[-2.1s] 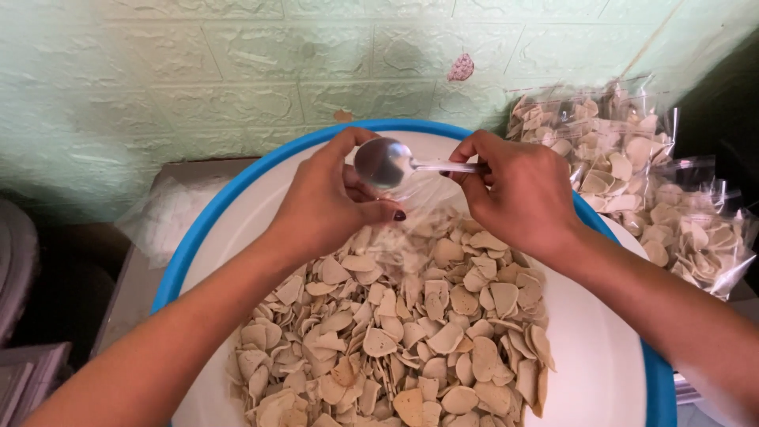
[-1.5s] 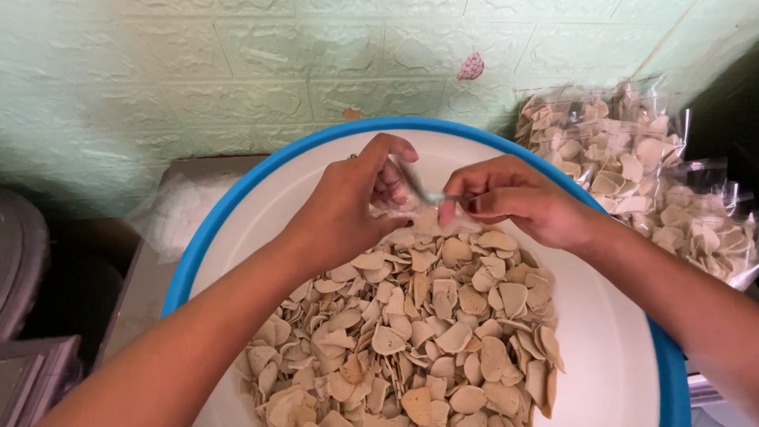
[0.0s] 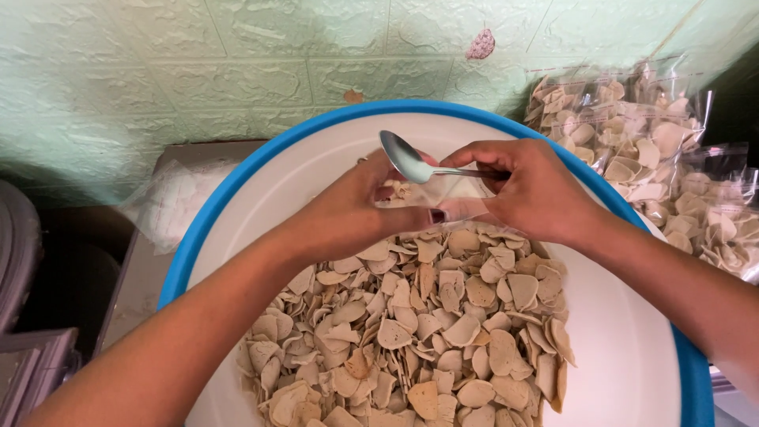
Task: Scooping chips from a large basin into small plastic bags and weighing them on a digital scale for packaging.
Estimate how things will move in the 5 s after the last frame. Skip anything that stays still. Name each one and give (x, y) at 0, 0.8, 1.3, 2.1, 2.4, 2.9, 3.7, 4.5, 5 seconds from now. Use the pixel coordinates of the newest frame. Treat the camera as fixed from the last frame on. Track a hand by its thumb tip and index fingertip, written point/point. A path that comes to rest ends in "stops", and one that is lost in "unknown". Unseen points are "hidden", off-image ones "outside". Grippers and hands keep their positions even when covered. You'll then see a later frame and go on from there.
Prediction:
metal spoon: (433, 171) (444, 145) (465, 206) hidden hidden (442, 258) (478, 199) (464, 200) (463, 133)
small clear plastic bag: (429, 202) (428, 218) (428, 217) (427, 221) (427, 215) (425, 211) (378, 185) (411, 216) (413, 187)
left hand: (433, 217)/(435, 166) (432, 268)/(427, 186) (429, 264)/(427, 182) (429, 264)/(433, 185) (429, 260)/(429, 181) (425, 255)/(427, 177) (388, 229)/(372, 167) (421, 264)/(402, 198) (421, 234)/(406, 168)
right hand: (442, 214)/(437, 173) (464, 174)/(470, 156) (510, 205)/(508, 205) (471, 233)/(484, 230) (471, 243)/(478, 239) (459, 255)/(474, 250) (505, 174)/(533, 190) (487, 187)/(505, 190) (515, 123)/(509, 130)

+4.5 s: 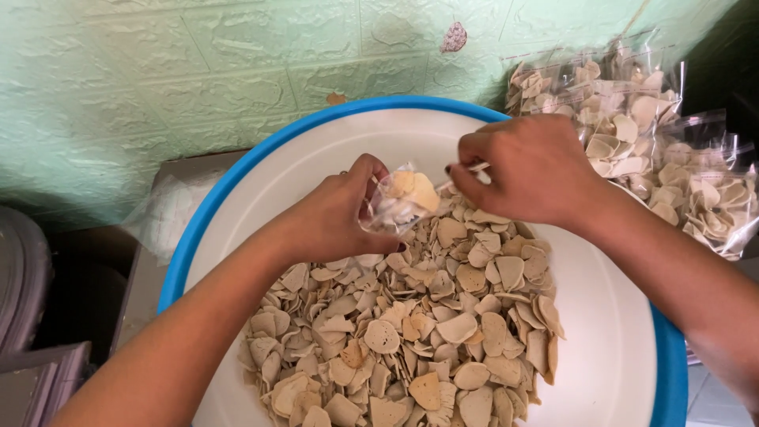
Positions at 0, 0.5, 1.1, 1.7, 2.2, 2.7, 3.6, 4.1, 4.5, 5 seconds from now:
metal spoon: (441, 187) (432, 123) (451, 213) (427, 248) (436, 221) (459, 160) (445, 194) (443, 189) (412, 174) (409, 144)
small clear plastic bag: (391, 208) (388, 179) (388, 160) (383, 160) (373, 165) (364, 206) (382, 212) (398, 221) (403, 205) (394, 185)
left hand: (403, 252)/(382, 191) (399, 222)/(381, 161) (405, 205)/(384, 145) (412, 204)/(374, 166) (397, 217)/(360, 164) (372, 257)/(357, 191) (392, 259)/(379, 192) (409, 259)/(394, 190) (397, 223)/(405, 192) (397, 225)/(402, 150)
right hand: (461, 173)/(480, 175) (479, 109)/(476, 117) (474, 194)/(501, 204) (441, 241)/(454, 246) (447, 199)/(480, 215) (491, 130)/(523, 155) (467, 190)/(482, 190) (458, 189)/(466, 188) (447, 163)/(448, 161) (451, 135)/(451, 136)

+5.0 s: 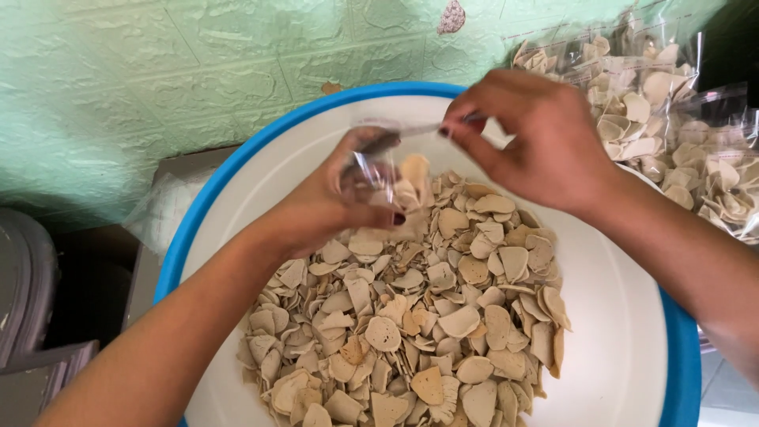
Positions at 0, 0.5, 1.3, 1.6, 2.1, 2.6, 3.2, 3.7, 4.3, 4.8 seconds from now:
metal spoon: (403, 134) (445, 169) hidden hidden (408, 249) (425, 226) (460, 148) (410, 159) (413, 204) (415, 235)
small clear plastic bag: (389, 178) (370, 152) (388, 182) (388, 188) (370, 157) (362, 148) (384, 191) (393, 188) (365, 118) (390, 135)
left hand: (393, 220)/(396, 140) (397, 187)/(401, 136) (389, 151)/(383, 150) (383, 158)/(394, 161) (390, 177)/(375, 132) (378, 194)/(364, 124) (380, 244)/(380, 215) (393, 238)/(398, 183) (384, 179)/(362, 103) (401, 198)/(396, 132)
right hand: (447, 123)/(447, 124) (459, 160)/(465, 168) (451, 216)/(456, 213) (426, 243)/(429, 229) (421, 238)/(439, 240) (428, 198)/(465, 216) (490, 114)/(520, 139) (457, 156)/(455, 151) (455, 143)/(465, 146) (428, 220)/(436, 202)

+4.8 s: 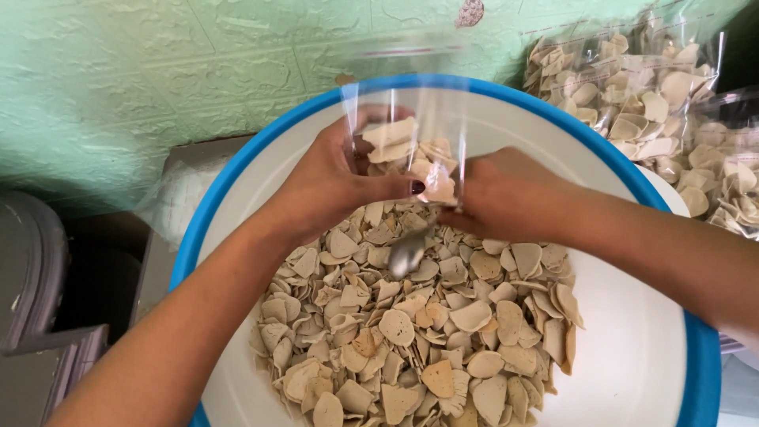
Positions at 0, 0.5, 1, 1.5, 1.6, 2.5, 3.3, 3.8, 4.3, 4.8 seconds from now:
metal spoon: (425, 232) (426, 283) (440, 305) (449, 329) (446, 326) (430, 306) (476, 134) (487, 121) (490, 113) (449, 93)
small clear plastic bag: (406, 130) (406, 126) (406, 123) (406, 125) (407, 127) (400, 125) (408, 148) (414, 162) (416, 165) (417, 154)
left hand: (415, 194)/(411, 128) (415, 178)/(402, 113) (411, 178)/(400, 119) (409, 178)/(399, 124) (408, 179)/(402, 128) (400, 177)/(391, 132) (403, 205)/(398, 157) (402, 217)/(405, 169) (403, 218)/(404, 168) (411, 211)/(405, 157)
right hand: (438, 218)/(447, 200) (442, 264)/(449, 257) (442, 293)/(452, 286) (451, 315)/(462, 300) (453, 307)/(466, 294) (428, 281)/(457, 273) (500, 92)/(538, 120) (517, 82)/(545, 115) (531, 75)/(551, 107) (495, 90)/(504, 84)

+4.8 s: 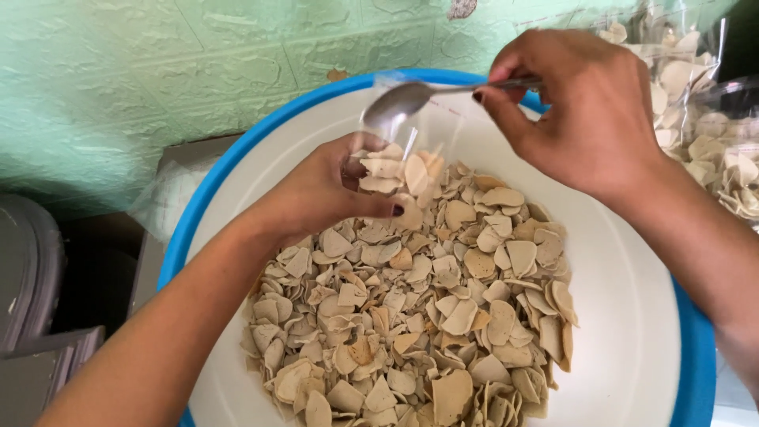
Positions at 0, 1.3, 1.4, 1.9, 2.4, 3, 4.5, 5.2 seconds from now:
metal spoon: (436, 90) (403, 309) (406, 309) (446, 229) (464, 60) (435, 47) (707, 106) (650, 140)
small clear plastic bag: (406, 154) (375, 106) (375, 107) (382, 113) (390, 149) (389, 139) (646, 204) (646, 202)
left hand: (399, 213)/(394, 157) (390, 151)/(368, 104) (393, 153)/(370, 103) (384, 178)/(372, 113) (397, 207)/(378, 114) (409, 203)/(395, 102) (302, 171)/(329, 127) (321, 166)/(351, 129)
right hand: (484, 86)/(493, 81) (411, 309)/(427, 286) (412, 309)/(423, 292) (449, 192)/(470, 208) (483, 54)/(515, 35) (420, 153)/(418, 120) (729, 136)/(705, 143) (649, 178)/(649, 187)

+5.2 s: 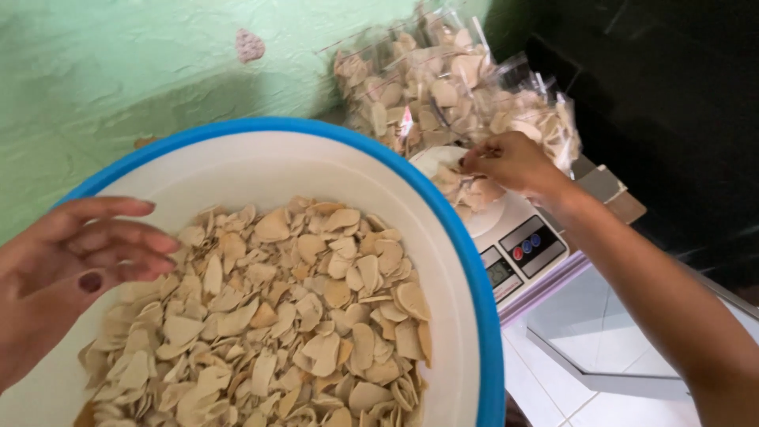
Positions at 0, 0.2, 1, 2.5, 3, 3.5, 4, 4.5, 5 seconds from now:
metal spoon: (451, 130) (445, 137) (153, 139) (252, 339) (271, 390) (269, 298) (206, 149) (137, 149) (357, 75)
small clear plastic bag: (465, 184) (457, 171) (101, 212) (96, 228) (94, 233) (122, 214) (162, 237) (131, 233) (312, 118)
left hand: (109, 261)/(144, 207) (109, 267)/(145, 208) (172, 264)/(165, 204) (157, 268)/(133, 220) (153, 269)/(133, 223) (166, 271)/(161, 223) (196, 297)/(190, 260) (185, 290)/(176, 231) (171, 286)/(183, 225)
right hand: (461, 163)/(466, 169) (471, 142)/(469, 147) (179, 176)/(169, 180) (266, 325)/(283, 323) (277, 369)/(294, 368) (286, 263)/(290, 276) (233, 117)/(261, 108) (168, 278)/(155, 180) (337, 94)/(336, 96)

